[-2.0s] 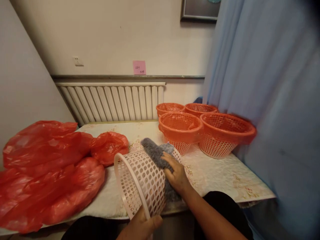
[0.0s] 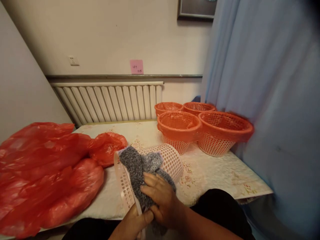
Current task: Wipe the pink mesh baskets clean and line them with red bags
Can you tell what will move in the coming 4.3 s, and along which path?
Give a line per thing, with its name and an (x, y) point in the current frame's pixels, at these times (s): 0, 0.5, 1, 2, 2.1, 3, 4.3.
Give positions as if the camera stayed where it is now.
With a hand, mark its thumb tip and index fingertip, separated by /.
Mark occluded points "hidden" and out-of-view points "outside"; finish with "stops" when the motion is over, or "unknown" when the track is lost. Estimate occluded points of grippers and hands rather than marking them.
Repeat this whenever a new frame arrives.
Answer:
gray cleaning cloth: (145, 177) (176, 161) (146, 176) (160, 168) (153, 172) (174, 161) (150, 175)
right hand: (152, 203)/(139, 188) (179, 156)/(175, 147) (153, 201)/(142, 184) (163, 178)/(156, 165) (157, 190)/(148, 176) (175, 160)/(172, 150) (158, 196)/(147, 179)

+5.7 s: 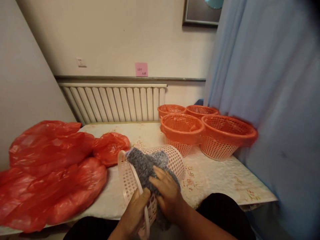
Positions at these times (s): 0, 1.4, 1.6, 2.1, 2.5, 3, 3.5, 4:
gray cleaning cloth: (151, 175) (178, 163) (174, 164) (157, 171) (177, 163) (159, 168) (175, 164) (177, 164)
left hand: (149, 187)/(152, 176) (151, 184)/(153, 173) (152, 188)/(155, 176) (158, 212)/(160, 196) (158, 214)/(159, 195) (150, 182)/(154, 172) (160, 201)/(164, 186) (152, 189)/(156, 176)
right hand: (160, 193)/(149, 179) (179, 163)/(174, 152) (176, 168)/(172, 155) (163, 181)/(155, 169) (180, 162)/(177, 151) (165, 188)/(157, 174) (177, 166)/(173, 154) (179, 163)/(176, 152)

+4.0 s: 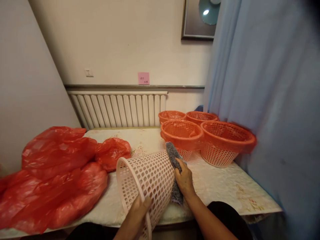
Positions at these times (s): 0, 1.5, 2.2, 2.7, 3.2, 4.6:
pale pink mesh basket: (146, 187) (145, 187) (145, 186) (139, 182) (142, 182) (143, 187)
gray cleaning cloth: (176, 169) (176, 171) (173, 169) (156, 177) (170, 168) (174, 172)
left hand: (149, 192)/(155, 181) (150, 180)/(154, 173) (151, 181)/(154, 175) (147, 191)/(148, 181) (149, 210)/(153, 200) (138, 184)/(145, 177)
right hand: (178, 169)/(175, 158) (177, 172)/(173, 160) (176, 170)/(172, 159) (159, 194)/(152, 178) (174, 171)/(169, 159) (176, 174)/(172, 161)

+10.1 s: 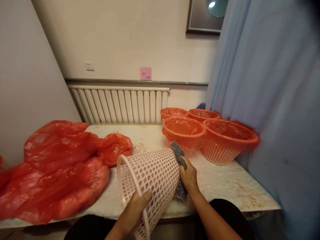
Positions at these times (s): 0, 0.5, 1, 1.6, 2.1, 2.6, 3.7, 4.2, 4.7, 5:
gray cleaning cloth: (180, 168) (180, 168) (180, 168) (179, 168) (152, 178) (179, 167) (177, 163) (152, 177) (177, 164) (176, 165)
left hand: (151, 188)/(157, 175) (151, 188)/(157, 175) (152, 188)/(157, 175) (152, 189)/(156, 175) (151, 188)/(155, 176) (156, 194)/(160, 181) (154, 195)/(157, 179) (154, 199)/(159, 189) (152, 194)/(154, 178) (145, 165)/(149, 160)
right hand: (183, 166)/(180, 156) (183, 166)/(180, 156) (183, 166)/(180, 155) (182, 167)/(179, 156) (157, 201)/(146, 185) (181, 167)/(177, 156) (178, 160)/(173, 150) (155, 190)/(142, 177) (178, 160)/(173, 151) (175, 164)/(169, 153)

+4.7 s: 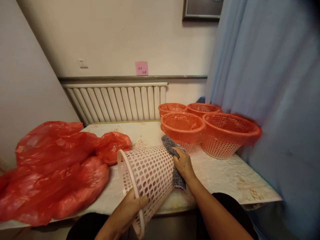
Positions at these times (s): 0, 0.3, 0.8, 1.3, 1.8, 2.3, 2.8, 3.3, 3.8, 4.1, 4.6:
gray cleaning cloth: (176, 161) (175, 161) (158, 166) (174, 161) (157, 167) (177, 159) (148, 174) (178, 160) (149, 176) (169, 162) (162, 168)
left hand: (149, 193)/(152, 176) (140, 164)/(145, 158) (142, 179)/(145, 167) (148, 193)/(150, 178) (151, 201)/(156, 189) (141, 180)/(146, 169) (143, 181)/(149, 173) (151, 193)/(155, 178) (155, 207)/(158, 196) (158, 210)/(161, 194) (154, 221)/(160, 201)
right hand: (176, 156)/(171, 147) (173, 160)/(167, 150) (162, 171)/(153, 159) (172, 160)/(168, 150) (160, 172)/(151, 158) (178, 155)/(174, 146) (151, 195)/(139, 177) (179, 154)/(174, 146) (151, 195)/(138, 179) (169, 162)/(162, 151) (163, 174)/(155, 160)

